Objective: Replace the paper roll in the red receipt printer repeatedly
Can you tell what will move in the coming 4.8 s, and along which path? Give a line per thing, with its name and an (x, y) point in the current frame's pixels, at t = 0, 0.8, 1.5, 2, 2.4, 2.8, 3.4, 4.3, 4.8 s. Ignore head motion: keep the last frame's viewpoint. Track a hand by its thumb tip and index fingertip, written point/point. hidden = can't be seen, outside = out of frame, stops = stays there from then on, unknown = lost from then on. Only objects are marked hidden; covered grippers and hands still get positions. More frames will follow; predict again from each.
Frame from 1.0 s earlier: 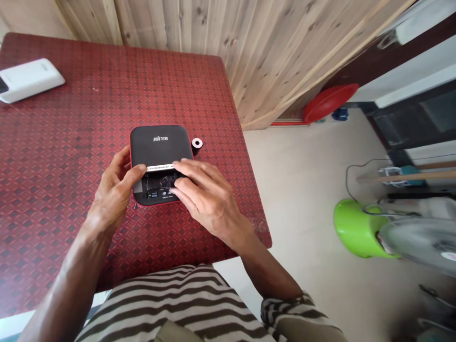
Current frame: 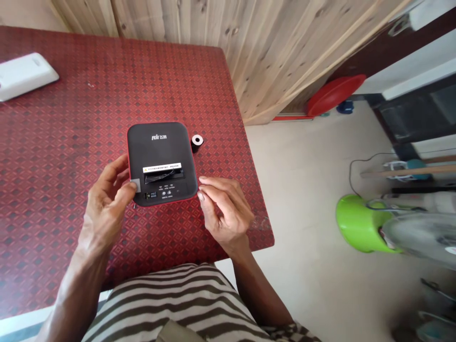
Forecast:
black paper roll with crumpled tail: hidden (157, 160) (158, 158) (217, 178) (198, 179) stops
black paper roll with white core: (197, 143) (197, 143) (197, 143) (197, 143) (197, 143) (196, 143) (160, 163) (154, 160) (159, 163)
right hand: (202, 193)/(195, 192) (184, 165)/(172, 164) (158, 158)/(154, 156) (207, 187)/(211, 171) (199, 188)/(195, 175) (192, 153)/(191, 138) (174, 162)/(162, 159) (161, 153)/(153, 162) (160, 176)/(156, 182)

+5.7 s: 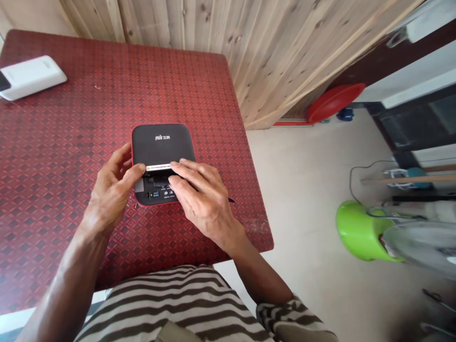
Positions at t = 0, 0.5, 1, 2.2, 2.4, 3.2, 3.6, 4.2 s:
black paper roll with crumpled tail: (201, 179) (201, 179) (201, 179) (201, 179) (201, 179) (201, 179) (202, 180) (230, 190)
black paper roll with white core: hidden hidden hidden (158, 160) (158, 157) (197, 146) stops
left hand: (147, 163)/(141, 143) (141, 167)/(140, 149) (141, 178)/(136, 155) (160, 195)/(133, 152) (172, 205)/(138, 153) (172, 201)/(141, 154) (172, 203)/(138, 155) (173, 204)/(138, 156)
right hand: (177, 184)/(163, 186) (182, 189)/(168, 181) (206, 195)/(197, 188) (157, 152)/(156, 161) (163, 158)/(157, 159) (190, 151)/(190, 143) (209, 178)/(202, 171) (213, 194)/(210, 173)

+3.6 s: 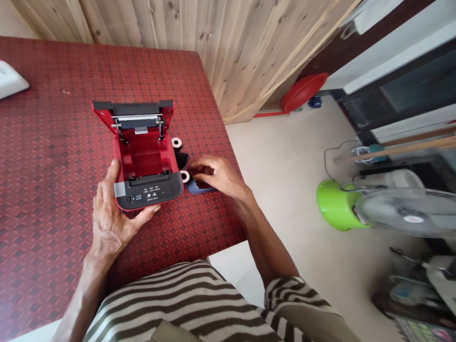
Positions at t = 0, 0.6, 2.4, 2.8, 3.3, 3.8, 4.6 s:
black paper roll with crumpled tail: (185, 178) (204, 184) (144, 167) hidden hidden hidden (146, 164)
left hand: (158, 205)/(116, 160) (159, 205)/(117, 162) (109, 126)/(107, 123) (126, 168)/(119, 149) (119, 170)/(121, 153) (122, 184)/(117, 161) (120, 184)/(118, 160)
right hand: (193, 175)/(186, 169) (195, 190)/(190, 170) (152, 185)/(156, 191) (156, 184)/(153, 192) (165, 193)/(158, 187) (188, 193)/(180, 188) (184, 180)/(174, 177)

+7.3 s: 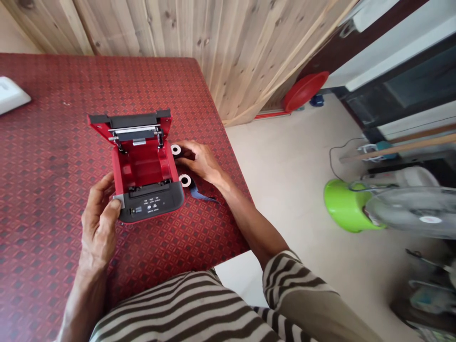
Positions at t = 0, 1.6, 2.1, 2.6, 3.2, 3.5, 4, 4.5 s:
black paper roll with white core: (176, 151) (140, 175) (143, 175) hidden hidden hidden hidden (146, 173)
right hand: (174, 161)/(168, 149) (142, 175)/(139, 180) (149, 192)/(146, 198) (155, 194)/(150, 200) (156, 197)/(148, 200) (183, 212)/(178, 203) (180, 212)/(181, 197) (180, 210)/(185, 191)

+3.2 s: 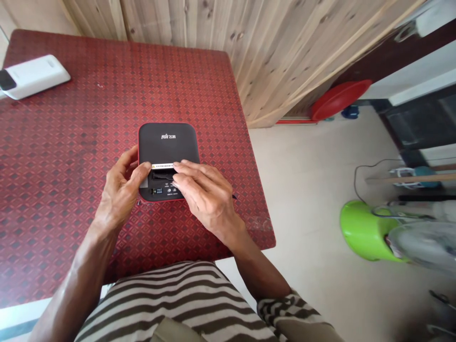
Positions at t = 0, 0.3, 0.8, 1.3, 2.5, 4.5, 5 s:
black paper roll with crumpled tail: (206, 173) (206, 173) (206, 173) (206, 173) hidden (166, 156) (166, 159)
black paper roll with white core: hidden hidden hidden (169, 159) (172, 154) hidden (199, 140)
left hand: (151, 162)/(149, 147) (141, 181)/(140, 158) (147, 177)/(144, 155) (145, 178)/(143, 157) stops
right hand: (178, 181)/(170, 183) (202, 199)/(201, 190) (198, 200)/(202, 185) (199, 198)/(208, 179) (173, 161)/(165, 152) (166, 150)/(163, 160) (163, 173)/(162, 174)

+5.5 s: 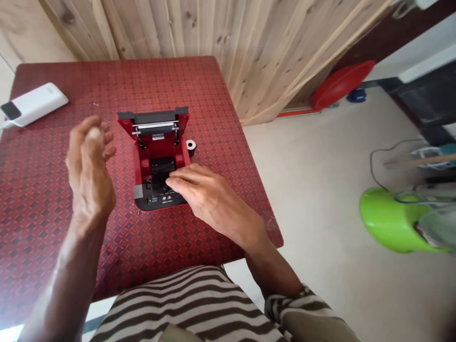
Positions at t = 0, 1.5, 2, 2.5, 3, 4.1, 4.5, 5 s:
black paper roll with crumpled tail: (162, 167) hidden hidden (163, 166) hidden (199, 182) stops
left hand: (103, 130)/(105, 122) (142, 189)/(136, 169) (145, 189)/(140, 170) (145, 188)/(137, 166) (175, 208)/(146, 163) (174, 208)/(148, 163) (173, 208)/(135, 161) (168, 208)/(126, 161)
right hand: (178, 188)/(165, 193) (201, 198)/(198, 188) (201, 200)/(201, 187) (178, 171)/(171, 171) unknown

